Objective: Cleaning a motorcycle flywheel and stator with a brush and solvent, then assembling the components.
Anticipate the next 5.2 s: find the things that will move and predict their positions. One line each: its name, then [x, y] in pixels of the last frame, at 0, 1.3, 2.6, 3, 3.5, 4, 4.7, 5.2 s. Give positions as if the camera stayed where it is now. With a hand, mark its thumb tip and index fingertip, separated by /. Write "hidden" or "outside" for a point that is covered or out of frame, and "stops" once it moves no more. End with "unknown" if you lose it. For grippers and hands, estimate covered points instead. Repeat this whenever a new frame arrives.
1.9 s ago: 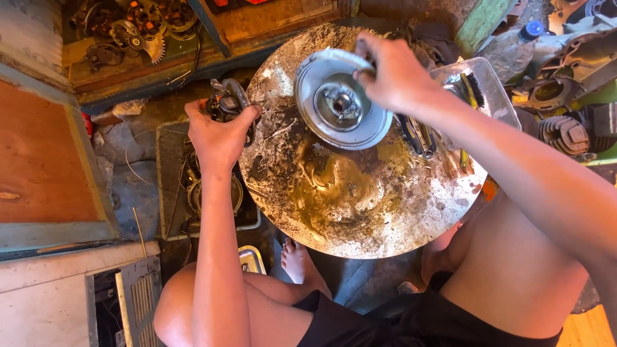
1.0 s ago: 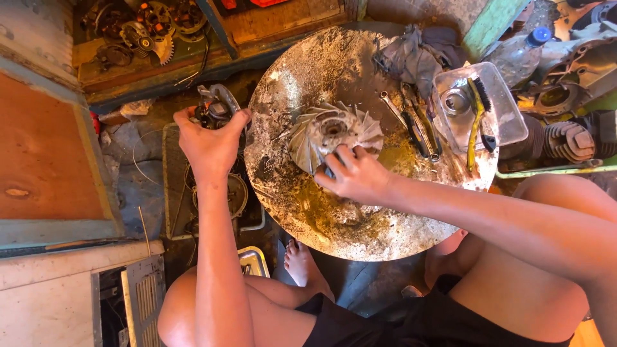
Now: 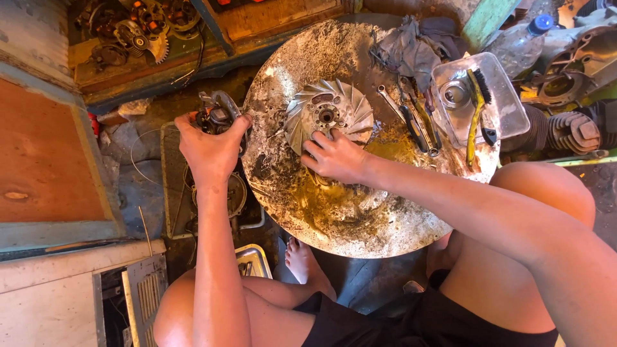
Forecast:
stator plate with coils: [219, 116] [376, 149] [383, 164] [374, 168] [378, 171] [389, 170] [354, 171] [327, 155]
left hand: [246, 117]/[197, 115] [380, 150]/[339, 134] [352, 171]/[354, 179] [364, 189]/[350, 193] [370, 189]/[364, 167] [384, 192]/[377, 169] [335, 169]/[335, 154] [326, 161]/[315, 158]
right hand: [329, 161]/[312, 158] [389, 135]/[390, 118] [397, 167]/[414, 131] [404, 180]/[414, 127] [413, 169]/[413, 133] [401, 170]/[404, 153] [428, 137]/[419, 134] [461, 138]/[481, 128]

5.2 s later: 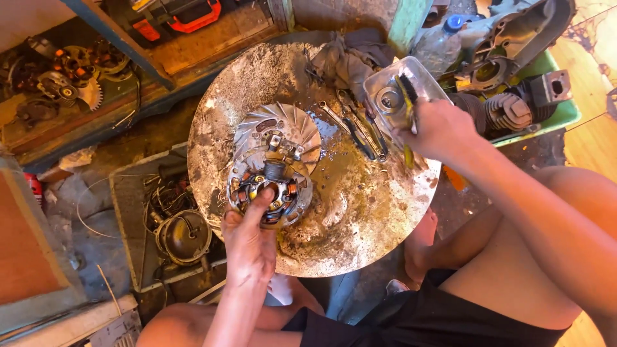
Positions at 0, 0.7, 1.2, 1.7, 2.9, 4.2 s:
stator plate with coils: [269, 188] [272, 186] [270, 182] [273, 174] [260, 179] [259, 174]
yellow-handled brush: [409, 118] [407, 71] [305, 181] [307, 163] [293, 178] [303, 173]
left hand: [268, 194]/[258, 193] [263, 194]/[242, 195] [268, 185]/[236, 198] [267, 179]/[240, 190] [265, 181]/[240, 185] [260, 176]/[218, 193]
right hand: [403, 141]/[419, 128] [415, 119]/[417, 93] [342, 200]/[321, 183] [344, 183]/[329, 165] [332, 202]/[318, 197] [337, 194]/[321, 180]

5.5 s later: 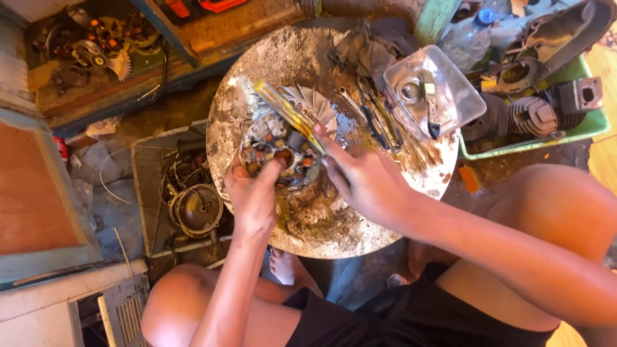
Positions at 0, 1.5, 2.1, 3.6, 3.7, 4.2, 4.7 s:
stator plate with coils: [281, 156] [237, 141] [239, 148] [271, 174] [269, 175] [275, 173] [290, 194]
yellow-handled brush: [301, 123] [301, 183] [308, 159] [323, 144] [330, 138] [300, 141] [299, 166]
left hand: [281, 168]/[261, 154] [235, 145]/[222, 162] [237, 146]/[233, 151] [265, 179]/[231, 160] [262, 177]/[232, 160] [289, 176]/[266, 154] [297, 203]/[296, 174]
right hand: [335, 165]/[318, 143] [340, 221]/[323, 202] [343, 193]/[331, 177] [357, 157]/[340, 148] [367, 151]/[351, 141] [336, 165]/[316, 149] [343, 180]/[322, 172]

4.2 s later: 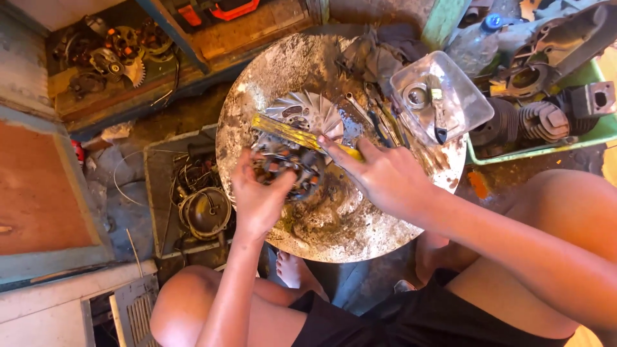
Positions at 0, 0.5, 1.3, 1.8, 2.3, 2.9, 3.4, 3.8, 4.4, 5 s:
stator plate with coils: [285, 172] [299, 193] [282, 156] [273, 137] [292, 139] [260, 140] [269, 155] [267, 163] [282, 177] [250, 155]
yellow-handled brush: [310, 141] [309, 165] [348, 130] [298, 175] [282, 143] [282, 177] [295, 190] [331, 166] [316, 192] [350, 126]
left hand: [298, 174]/[276, 153] [307, 202]/[306, 173] [287, 150]/[263, 152] [221, 133]/[262, 121] [237, 132]/[270, 124] [206, 148]/[242, 125] [210, 149]/[242, 132] [209, 149]/[244, 137] [231, 154]/[253, 150] [200, 147]/[208, 146]
right hand: [346, 165]/[327, 149] [353, 180]/[332, 171] [381, 148]/[367, 136] [341, 197]/[317, 184] [312, 184]/[295, 164] [323, 203]/[300, 189] [339, 197]/[312, 196] [365, 160]/[348, 154] [342, 190]/[336, 179] [393, 161]/[374, 143]

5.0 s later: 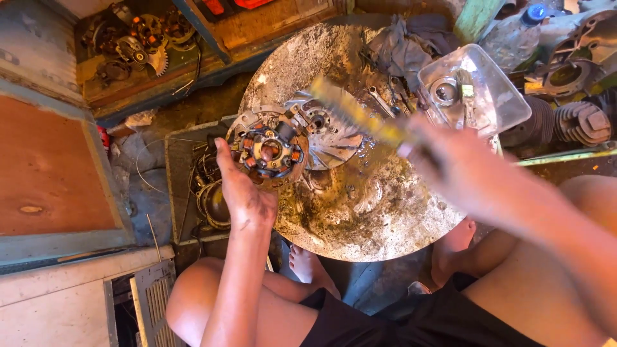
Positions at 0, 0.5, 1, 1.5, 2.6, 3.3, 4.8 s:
stator plate with coils: [267, 149] [303, 157] [280, 159] [268, 158] [296, 167] [335, 181] [285, 145]
yellow-handled brush: [371, 122] [329, 121] [341, 141] [339, 145] [347, 143] [338, 139] [357, 172]
left hand: [217, 141]/[226, 139] [264, 127]/[275, 135] [234, 131]/[255, 135] [226, 132]/[255, 139] [257, 141]/[274, 146] [302, 151]/[309, 158] [231, 120]/[265, 117]
right hand: [417, 160]/[397, 141] [380, 152]/[353, 137] [382, 173]/[364, 163] [386, 172]/[365, 158] [393, 168]/[369, 153] [388, 163]/[360, 147] [355, 175]/[339, 166]

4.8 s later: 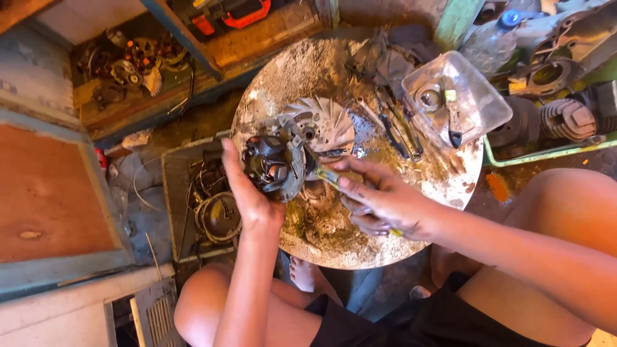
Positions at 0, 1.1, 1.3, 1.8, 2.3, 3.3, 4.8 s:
stator plate with coils: [273, 161] [271, 168] [283, 176] [279, 174] [275, 174] [281, 175] [274, 166]
yellow-handled brush: [342, 183] [291, 194] [298, 161] [294, 166] [302, 174] [310, 164] [280, 185]
left hand: [218, 141]/[252, 135] [226, 150]/[281, 130] [238, 157]/[286, 137] [233, 154]/[272, 137] [231, 154]/[259, 139] [241, 166]/[264, 151] [229, 158]/[268, 141]
right hand: [340, 186]/[325, 178] [332, 226]/[313, 221] [331, 190]/[315, 182] [329, 199]/[311, 186] [340, 206]/[318, 196] [331, 187]/[324, 187] [321, 219]/[310, 214]

